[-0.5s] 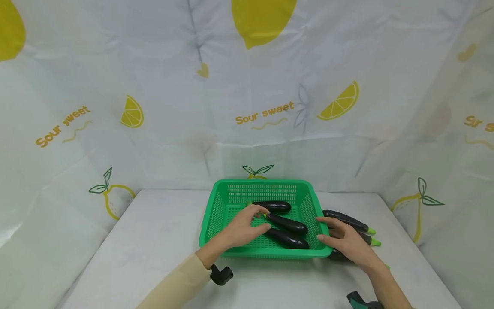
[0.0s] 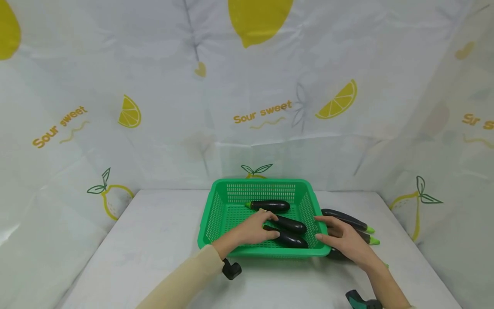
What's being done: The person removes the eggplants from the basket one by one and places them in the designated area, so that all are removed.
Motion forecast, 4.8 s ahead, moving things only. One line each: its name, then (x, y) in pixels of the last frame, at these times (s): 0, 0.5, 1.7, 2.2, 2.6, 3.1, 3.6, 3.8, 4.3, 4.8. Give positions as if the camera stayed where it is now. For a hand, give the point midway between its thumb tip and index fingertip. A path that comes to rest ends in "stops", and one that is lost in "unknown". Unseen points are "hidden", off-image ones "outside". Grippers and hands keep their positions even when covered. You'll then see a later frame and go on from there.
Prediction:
dark purple eggplant: (285, 239) (285, 239) (273, 232) (247, 221) (225, 211) (201, 201) (184, 200) (180, 204) (189, 217) (191, 218)
left hand: (285, 228) (287, 235) (275, 231) (248, 221) (224, 212) (201, 204) (182, 203) (179, 207) (189, 219) (194, 219)

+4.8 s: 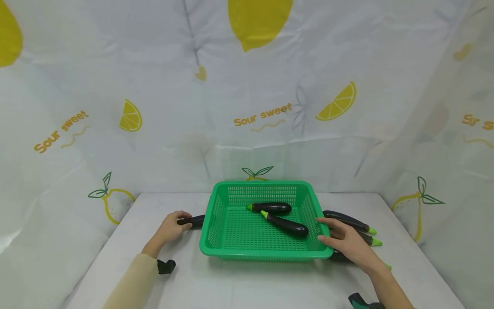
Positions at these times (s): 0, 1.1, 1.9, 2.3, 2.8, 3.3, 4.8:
left hand: (196, 222) (201, 207) (235, 197) (252, 196) (272, 194) (282, 203) (295, 220)

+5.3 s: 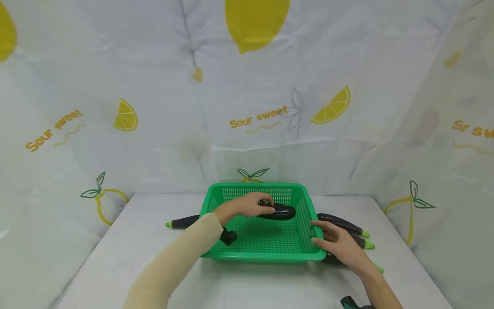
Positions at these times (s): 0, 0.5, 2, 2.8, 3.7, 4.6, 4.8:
dark purple eggplant: (274, 212) (259, 210) (204, 206) (179, 210) (185, 232) stops
left hand: (280, 211) (269, 210) (207, 210) (181, 214) (191, 235) (194, 231) (192, 227)

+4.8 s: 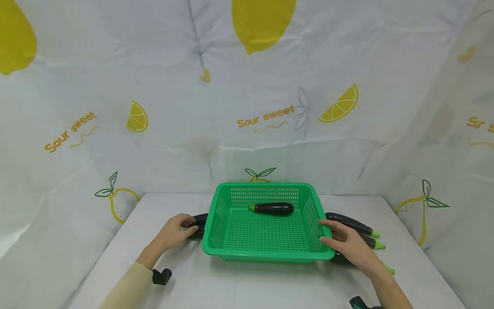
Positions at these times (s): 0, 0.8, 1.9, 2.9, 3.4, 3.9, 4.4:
left hand: (201, 225) (206, 206) (249, 188) (273, 191) (279, 201) (280, 208) (284, 213)

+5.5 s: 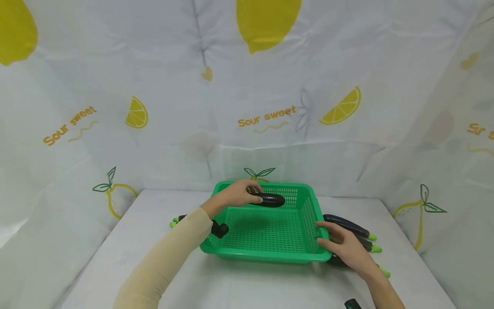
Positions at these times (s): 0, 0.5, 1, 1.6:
dark purple eggplant: (266, 199) (247, 197) (226, 201) (191, 205)
left hand: (269, 198) (249, 196) (227, 200) (191, 210)

